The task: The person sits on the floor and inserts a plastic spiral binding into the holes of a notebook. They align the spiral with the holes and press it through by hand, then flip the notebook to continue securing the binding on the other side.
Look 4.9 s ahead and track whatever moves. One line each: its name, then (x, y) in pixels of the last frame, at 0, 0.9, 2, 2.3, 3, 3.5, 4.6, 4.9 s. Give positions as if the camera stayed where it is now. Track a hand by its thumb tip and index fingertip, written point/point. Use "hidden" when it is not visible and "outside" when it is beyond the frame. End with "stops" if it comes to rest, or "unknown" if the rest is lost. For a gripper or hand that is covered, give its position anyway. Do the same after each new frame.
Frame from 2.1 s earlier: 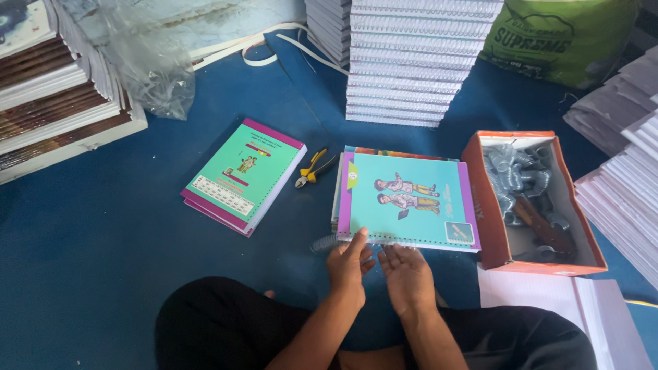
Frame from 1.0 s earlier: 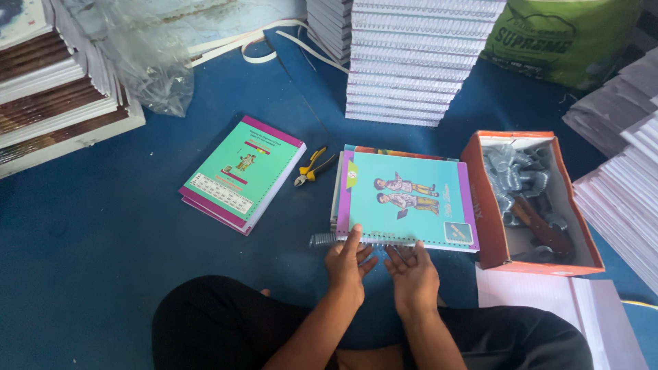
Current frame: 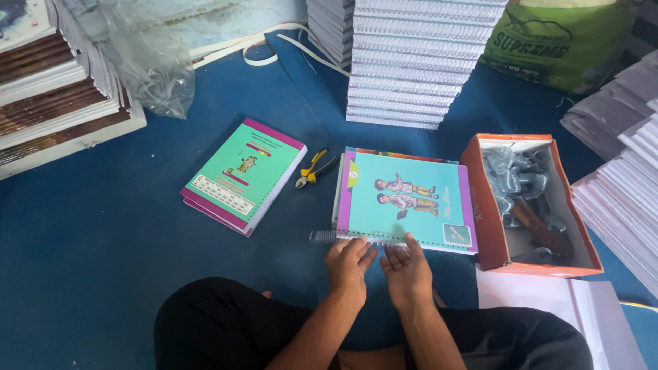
right hand: (411, 241)/(401, 240) (398, 235)/(391, 242) (425, 236)/(404, 244) (415, 243)/(406, 238) (403, 239)/(398, 242) (398, 240)/(391, 240) (431, 243)/(416, 238) (429, 239)/(410, 247)

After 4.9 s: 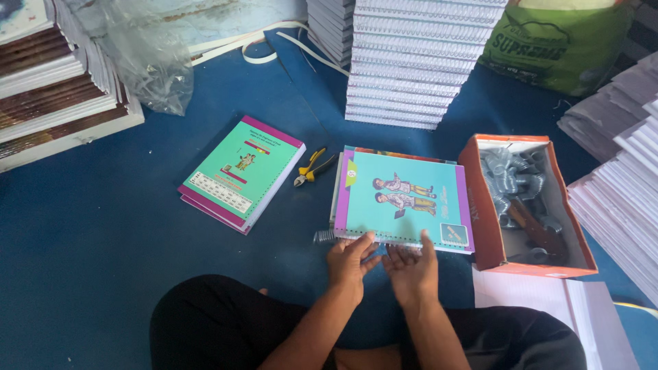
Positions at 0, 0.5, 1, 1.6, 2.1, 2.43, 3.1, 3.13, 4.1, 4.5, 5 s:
left hand: (369, 235)/(366, 232) (351, 231)/(353, 236) (347, 229)/(348, 235) (343, 228)/(345, 239) (350, 230)/(351, 238) (350, 231)/(350, 234) (348, 232)/(351, 236) (347, 232)/(351, 235) (344, 230)/(348, 233) (348, 227)/(350, 236) (358, 229)/(358, 239)
right hand: (426, 238)/(406, 245) (398, 241)/(391, 236) (401, 244)/(394, 238) (411, 244)/(401, 241) (429, 245)/(413, 241) (429, 243)/(411, 244) (396, 242)/(396, 235) (396, 242)/(396, 236) (405, 245)/(400, 240) (414, 247)/(404, 242) (439, 248)/(417, 243)

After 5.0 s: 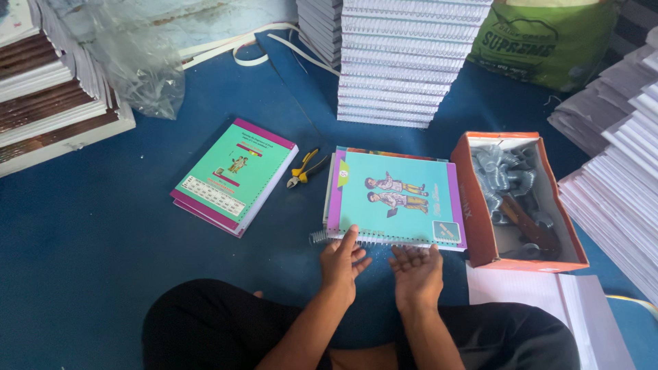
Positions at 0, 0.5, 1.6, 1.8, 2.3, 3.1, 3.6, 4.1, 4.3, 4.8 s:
left hand: (354, 230)/(355, 239) (350, 228)/(352, 235) (349, 232)/(350, 239) (345, 232)/(348, 232) (336, 229)/(342, 232) (339, 228)/(345, 236) (345, 229)/(349, 238) (330, 228)/(339, 235) (342, 229)/(346, 231) (352, 229)/(355, 238)
right hand: (435, 248)/(414, 242) (434, 243)/(413, 245) (405, 240)/(398, 233) (400, 237)/(394, 237) (386, 234)/(383, 237) (400, 242)/(399, 239) (408, 244)/(403, 240) (398, 243)/(396, 242) (400, 237)/(396, 244) (433, 242)/(417, 246)

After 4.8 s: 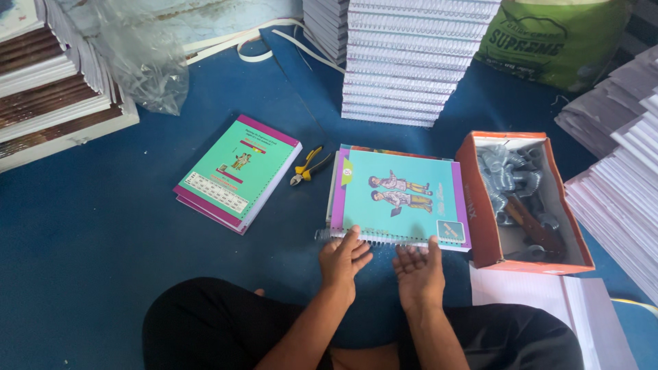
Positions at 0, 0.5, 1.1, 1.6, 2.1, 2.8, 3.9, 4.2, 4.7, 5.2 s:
left hand: (355, 228)/(358, 237) (358, 231)/(358, 232) (353, 229)/(353, 237) (350, 228)/(350, 238) (344, 225)/(347, 234) (352, 225)/(352, 234) (360, 228)/(363, 234) (360, 231)/(361, 230) (352, 232)/(353, 232) (344, 231)/(346, 229)
right hand: (436, 242)/(419, 246) (441, 242)/(425, 247) (410, 239)/(407, 232) (403, 242)/(398, 235) (389, 241)/(389, 230) (408, 242)/(402, 237) (450, 243)/(431, 244) (453, 237)/(430, 241) (430, 234)/(418, 242) (409, 235)/(404, 238)

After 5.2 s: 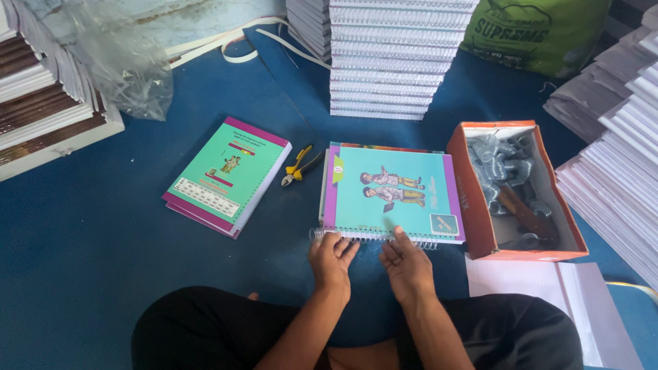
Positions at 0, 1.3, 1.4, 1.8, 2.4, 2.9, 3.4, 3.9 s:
right hand: (400, 231)/(395, 235) (412, 238)/(402, 235) (413, 238)/(406, 236) (428, 240)/(418, 238) (440, 230)/(424, 237) (438, 240)/(424, 239) (412, 236)/(405, 234) (402, 234)/(399, 229)

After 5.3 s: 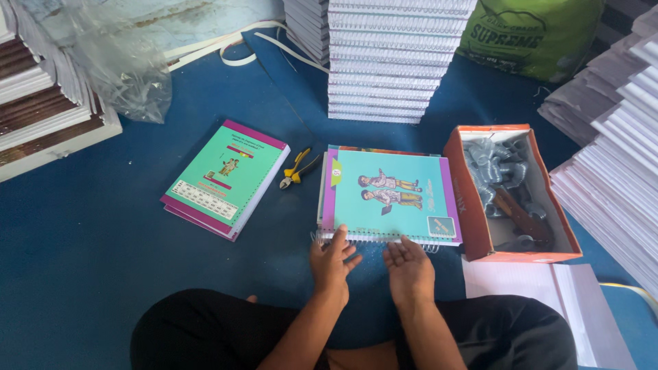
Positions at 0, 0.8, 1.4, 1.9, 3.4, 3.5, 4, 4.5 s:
left hand: (344, 231)/(336, 233) (354, 238)/(344, 227) (343, 232)/(335, 232) (338, 230)/(328, 233) (357, 233)/(347, 232) (352, 232)/(346, 232) (356, 233)/(353, 234) (344, 232)/(336, 229)
right hand: (410, 235)/(401, 232) (435, 235)/(419, 239) (406, 238)/(398, 233) (385, 238)/(380, 235) (416, 237)/(409, 234) (417, 240)/(410, 237) (442, 242)/(428, 238) (450, 242)/(437, 238)

